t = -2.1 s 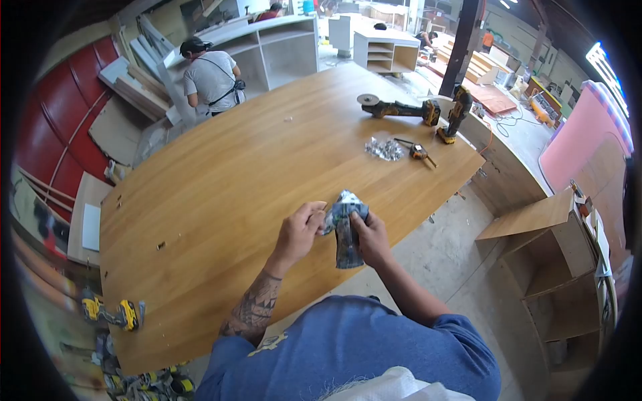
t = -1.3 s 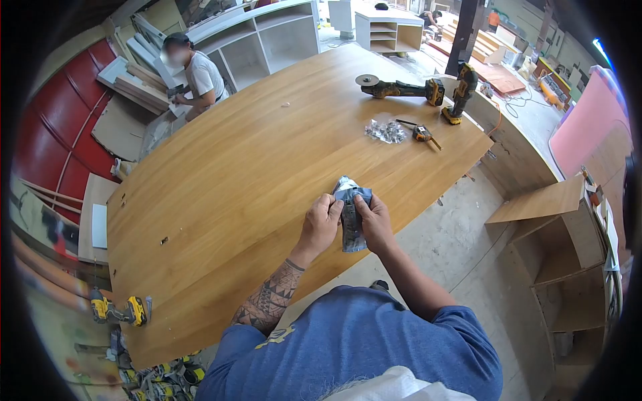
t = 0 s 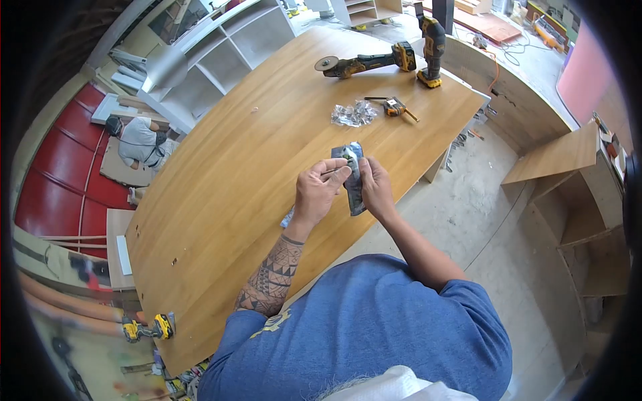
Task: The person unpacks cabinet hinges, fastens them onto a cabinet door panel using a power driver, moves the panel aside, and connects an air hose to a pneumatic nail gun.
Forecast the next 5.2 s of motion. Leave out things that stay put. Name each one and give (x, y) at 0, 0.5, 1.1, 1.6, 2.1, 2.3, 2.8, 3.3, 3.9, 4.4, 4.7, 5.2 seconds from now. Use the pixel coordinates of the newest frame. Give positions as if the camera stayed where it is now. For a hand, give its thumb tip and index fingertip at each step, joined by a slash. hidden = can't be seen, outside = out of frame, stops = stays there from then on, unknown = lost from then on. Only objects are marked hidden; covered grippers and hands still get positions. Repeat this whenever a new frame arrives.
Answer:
blue plastic hinge packet: (352, 178) (344, 181) (343, 180) (375, 167) (363, 166) (371, 164) (351, 126) (363, 143) (397, 141) stops
blue plastic hinge packet: (288, 218) (288, 218) (288, 218) (288, 218) (288, 218) (288, 218) (279, 206) (275, 203) (276, 189) (293, 195) (269, 205) (264, 205)
left hand: (345, 169)/(342, 165) (336, 178)/(342, 172) (328, 176)/(331, 176) (280, 161)/(290, 164) (287, 170)/(289, 170) (299, 195)/(287, 189) (301, 213)/(296, 207) (301, 209)/(298, 207) (307, 202)/(303, 199) (295, 194)/(294, 179) (314, 190)/(315, 173) (320, 184)/(317, 183)
right hand: (362, 159)/(356, 169) (351, 164)/(356, 175) (353, 163)/(359, 170) (388, 160)/(394, 167) (368, 181)/(379, 158) (381, 185)/(388, 160) (368, 139)/(354, 132) (380, 142)/(373, 124) (375, 156)/(397, 133) (343, 179)/(344, 177) (337, 181)/(337, 180) (340, 174)/(341, 173)

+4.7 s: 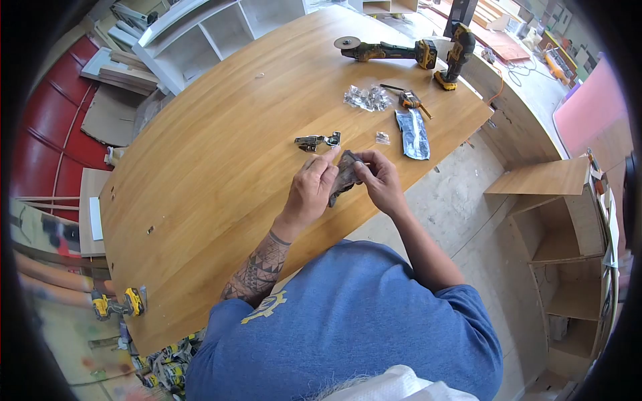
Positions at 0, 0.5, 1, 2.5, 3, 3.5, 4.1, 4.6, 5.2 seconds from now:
blue plastic hinge packet: (345, 175) (349, 173) (347, 175) (343, 184) (345, 160) (365, 173) (359, 173) (359, 180) (357, 186)
left hand: (334, 168)/(337, 150) (342, 162)/(338, 161) (341, 162)/(333, 164) (334, 163)/(331, 171) (339, 151)/(329, 156) (353, 146)/(347, 152) (340, 155)/(342, 160) (352, 170)/(339, 175) (355, 177)/(348, 179)
right hand: (355, 163)/(353, 162) (361, 156)/(363, 155) (355, 161)/(355, 158) (343, 168)/(346, 163) (345, 162)/(347, 159) (382, 142)/(368, 147) (373, 140)/(363, 152) (362, 149)/(362, 161) (358, 147)/(354, 161)

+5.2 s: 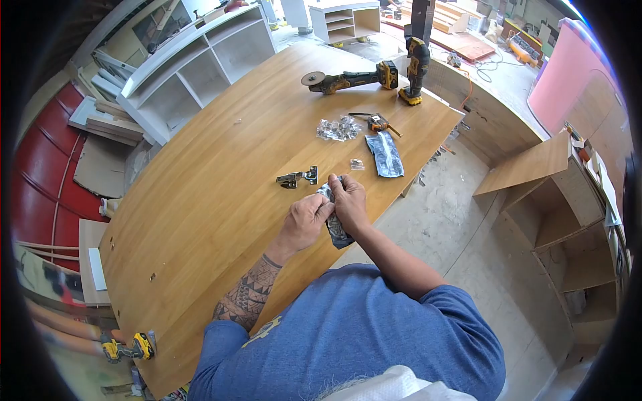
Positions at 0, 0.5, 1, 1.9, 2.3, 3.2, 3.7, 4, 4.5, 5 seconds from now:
blue plastic hinge packet: (336, 214) (320, 213) (355, 207) (344, 201) (315, 211) (302, 250) stops
metal cabinet hinge: hidden hidden hidden (345, 199) (323, 202) (290, 179) (301, 184) (302, 188) (331, 176) (346, 194)
left hand: (331, 205)/(326, 208) (323, 204)/(320, 201) (333, 211)/(335, 205) (303, 213)/(301, 213) (324, 198)/(314, 198) (271, 184)/(279, 185) (298, 192)/(307, 193) (281, 193)/(289, 194) (305, 200)/(319, 200) (314, 194)/(313, 197)
right hand: (331, 177)/(330, 190) (328, 185)/(335, 188) (337, 193)/(338, 201) (356, 187)/(360, 188) (336, 190)/(336, 195) (344, 188)/(348, 183) (314, 194)/(311, 182) (346, 160)/(349, 156) (341, 172)/(331, 162) (352, 176)/(340, 177)

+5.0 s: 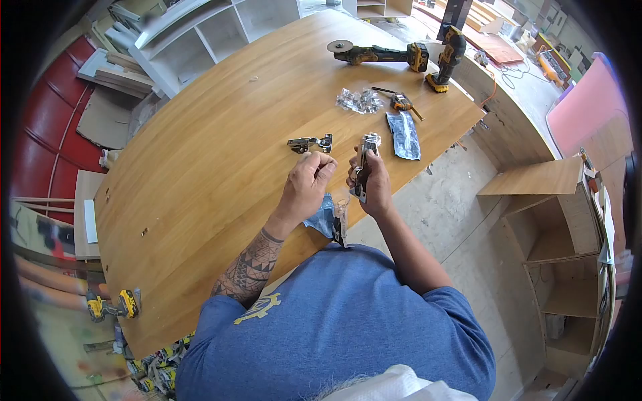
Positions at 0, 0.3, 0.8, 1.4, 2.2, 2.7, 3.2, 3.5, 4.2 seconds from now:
metal cabinet hinge: (310, 143) (310, 143) (310, 143) (310, 143) (310, 143) (314, 144) (330, 147) (348, 166) (360, 159)
metal cabinet hinge: (363, 168) (361, 170) (357, 175) (351, 178) (371, 167) (355, 175) stops
left hand: (330, 163)/(328, 166) (344, 177)/(338, 169) (342, 179)/(340, 170) (342, 169)/(337, 165) (289, 143)/(286, 151) (301, 150)/(297, 150) (314, 159)/(312, 155) (332, 172)/(332, 165) (345, 162)/(342, 161)
right hand: (371, 151)/(358, 149) (378, 149)/(355, 147) (376, 154)/(351, 157) (367, 158)/(351, 163) (361, 164)/(371, 155) (357, 151)/(354, 157) (366, 142)/(360, 141) (354, 157)/(334, 167) (356, 158)/(354, 154)

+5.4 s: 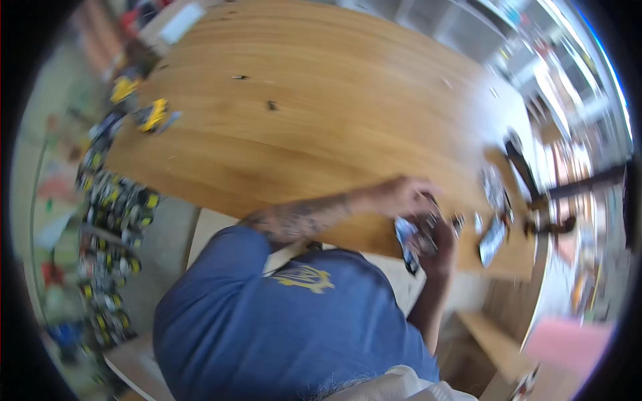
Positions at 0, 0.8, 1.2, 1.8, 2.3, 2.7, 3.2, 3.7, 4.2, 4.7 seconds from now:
blue plastic hinge packet: (407, 244) (407, 244) (407, 244) (278, 266) (260, 266) (260, 266) hidden hidden hidden hidden
metal cabinet hinge: (426, 219) (422, 205) (434, 207) stops
metal cabinet hinge: (456, 225) (449, 233) (452, 235) (475, 264) (491, 267) (410, 234) (311, 192) (328, 198) (355, 198) (355, 205)
yellow cordless impact driver: (138, 102) (138, 102) (138, 102) (138, 102) (138, 102) (138, 102) (136, 101) (126, 101) (209, 151) (231, 162)
long dark screw: hidden (427, 188) (427, 165) stops
left hand: (432, 208)/(439, 194) (411, 194)/(410, 191) (426, 223)/(425, 198) (306, 266)/(302, 255) (334, 269)/(328, 247) (218, 161)/(206, 144) (135, 97)/(139, 96) (128, 90)/(131, 99) (220, 168)/(226, 158) (243, 188)/(247, 176)
right hand: (437, 221)/(420, 213) (455, 233)/(466, 235) (456, 243)/(462, 244) (483, 265)/(485, 263) (506, 261)/(491, 244) (430, 228)/(413, 216) (320, 186)/(322, 166) (338, 193)/(338, 172) (366, 194)/(371, 174) (366, 202)/(373, 179)

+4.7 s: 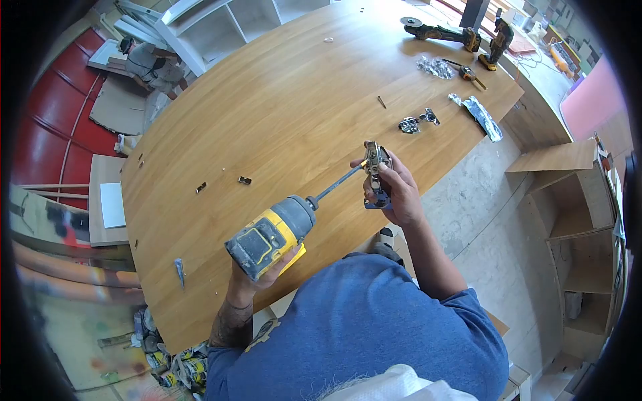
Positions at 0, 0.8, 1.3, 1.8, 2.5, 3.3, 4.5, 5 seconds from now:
metal cabinet hinge: (376, 174) (376, 188) (376, 192) (381, 187) (371, 189) (369, 179) (366, 190) (350, 181)
yellow cordless impact driver: (269, 241) (270, 243) (272, 243) (264, 243) (264, 247) (250, 235) (247, 240) (236, 242)
left hand: (298, 247)/(290, 237) (295, 253)/(285, 245) (295, 257)/(289, 247) (289, 252)/(290, 242) (283, 265)/(283, 252) (274, 241)/(276, 242) (271, 248)/(272, 244) (255, 246)/(263, 236)
right hand: (383, 163)/(368, 145) (392, 166)/(373, 147) (376, 181)/(366, 157) (380, 174)/(373, 147) (370, 179)/(361, 150) (368, 168)/(362, 140) (366, 179)/(360, 150) (346, 171)/(342, 141)

